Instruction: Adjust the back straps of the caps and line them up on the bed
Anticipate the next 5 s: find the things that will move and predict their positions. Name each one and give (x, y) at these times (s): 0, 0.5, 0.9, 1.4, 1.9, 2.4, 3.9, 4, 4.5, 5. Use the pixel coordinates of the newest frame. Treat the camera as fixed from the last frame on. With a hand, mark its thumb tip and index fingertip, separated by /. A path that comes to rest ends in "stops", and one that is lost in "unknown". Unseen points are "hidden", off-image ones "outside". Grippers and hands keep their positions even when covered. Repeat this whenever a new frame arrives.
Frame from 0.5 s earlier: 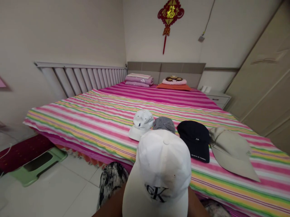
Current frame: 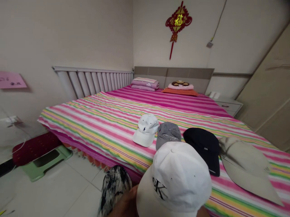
white CK cap: (176, 181) (146, 166) (128, 150) (137, 135) (158, 140) (125, 116) (125, 125) (125, 125) (125, 125) (129, 123)
white Polo cap: (146, 129) (146, 129) (146, 129) (146, 129) (146, 129) (146, 129) (152, 130) stops
gray embroidered cap: (169, 133) (169, 133) (169, 133) (169, 133) (169, 133) (169, 133) (177, 139) (177, 140) (175, 141) (175, 141)
left hand: (141, 186)/(151, 183) (122, 186)/(126, 175) (115, 171)/(114, 162) (124, 155)/(124, 147) (142, 157)/(143, 145) (118, 132)/(118, 127) (147, 141)/(145, 139) (149, 141)/(147, 140) (135, 140)/(134, 141) (127, 136)/(125, 133)

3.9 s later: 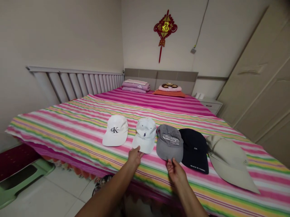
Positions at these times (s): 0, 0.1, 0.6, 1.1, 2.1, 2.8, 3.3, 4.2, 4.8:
white CK cap: (116, 130) (116, 130) (116, 130) (121, 128) (125, 131) stops
left hand: (140, 146)/(138, 144) (141, 146)/(140, 145) (127, 147)/(126, 147) (119, 142)/(116, 139) (121, 147)/(120, 147) (122, 148)/(122, 148) (123, 148)/(123, 147) (127, 146)/(128, 149) (126, 146)/(125, 148)
right hand: (169, 156)/(174, 158) (169, 158)/(174, 160) (170, 162)/(172, 163) (171, 165)/(171, 165) (200, 171)/(201, 170) (202, 172)/(202, 175) (231, 178)/(238, 185) (175, 162)/(177, 163) (147, 148)/(145, 148)

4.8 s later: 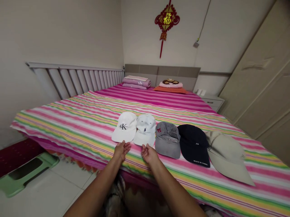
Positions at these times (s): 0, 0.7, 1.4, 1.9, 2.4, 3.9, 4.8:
white CK cap: (125, 127) (126, 127) (126, 127) (126, 127) (126, 127) (159, 166) (167, 199)
left hand: (125, 141)/(125, 143) (131, 157)/(129, 154) (134, 168)/(137, 162) (130, 160)/(126, 146) (136, 158)/(134, 143) unknown
right hand: (146, 143)/(143, 143) (148, 166)/(150, 171) (199, 198)/(201, 205) (221, 195)/(221, 200) (204, 183)/(216, 167) (181, 157)/(170, 149) (170, 166)/(173, 175)

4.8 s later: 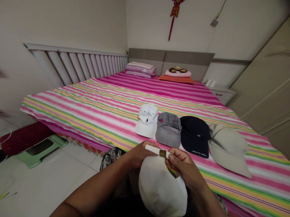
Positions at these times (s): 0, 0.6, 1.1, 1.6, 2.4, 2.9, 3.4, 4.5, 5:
white CK cap: (162, 184) (133, 142) (128, 132) (125, 125) stops
gray embroidered cap: (169, 128) (169, 128) (169, 128) (169, 128) (169, 128) (169, 128) (169, 128) (170, 153) (171, 159)
navy cap: (195, 136) (195, 136) (194, 134) (188, 128) (172, 184) (148, 171) (117, 103) (115, 114) (115, 114)
left hand: (160, 157)/(160, 153) (126, 113)/(126, 116) unknown
right hand: (169, 155)/(171, 162) (176, 143)/(175, 142) (200, 150)/(202, 152) (192, 161)/(193, 158) (175, 157)/(176, 164) (188, 150)/(184, 150) (177, 157)/(175, 158) (184, 170)/(183, 167) (178, 189)/(179, 187)

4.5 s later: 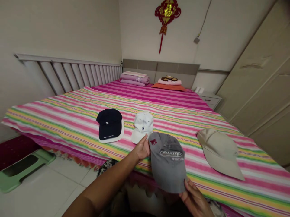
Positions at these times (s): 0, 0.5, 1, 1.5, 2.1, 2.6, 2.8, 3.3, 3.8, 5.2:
gray embroidered cap: (168, 162) (168, 168) (176, 188) (175, 191) (172, 196) (173, 202) (171, 193) (168, 187) (168, 186) (175, 183)
left hand: (148, 134)/(157, 138) (157, 143)/(160, 139) (169, 159)/(172, 163) (175, 169)/(168, 167) (171, 171)/(168, 174) (167, 169)/(166, 171) (168, 166)/(165, 168) (168, 164)/(166, 169) (169, 165)/(167, 168) (159, 149)/(160, 152)
right hand: (182, 179)/(181, 176) (178, 201)/(178, 199) (175, 163)/(169, 159) (178, 169)/(170, 161) (176, 177)/(176, 179) (177, 172)/(179, 174) (175, 167)/(176, 172) (174, 164)/(173, 172) (174, 166)/(172, 168) (202, 154)/(201, 161)

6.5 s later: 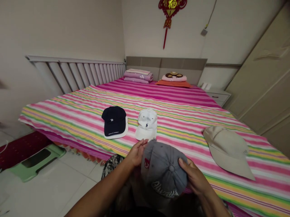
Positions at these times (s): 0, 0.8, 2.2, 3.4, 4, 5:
white Polo cap: (147, 124) (148, 129) (172, 204) (170, 195) (164, 179) hidden
gray embroidered cap: (164, 169) (170, 151) (175, 143) stops
left hand: (144, 140)/(147, 141) (144, 153)/(143, 144) (158, 166)/(169, 166) (158, 151)/(156, 155) (143, 173)/(147, 172) unknown
right hand: (178, 159)/(171, 155) (175, 137)/(170, 136) (183, 170)/(180, 168) (185, 174)/(175, 171) (184, 149)/(174, 145) (189, 172)/(181, 171)

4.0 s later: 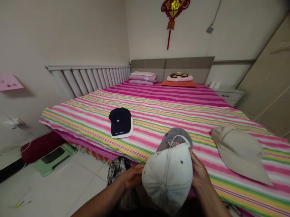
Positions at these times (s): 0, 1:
right hand: (188, 147)/(178, 144) (194, 172)/(186, 171)

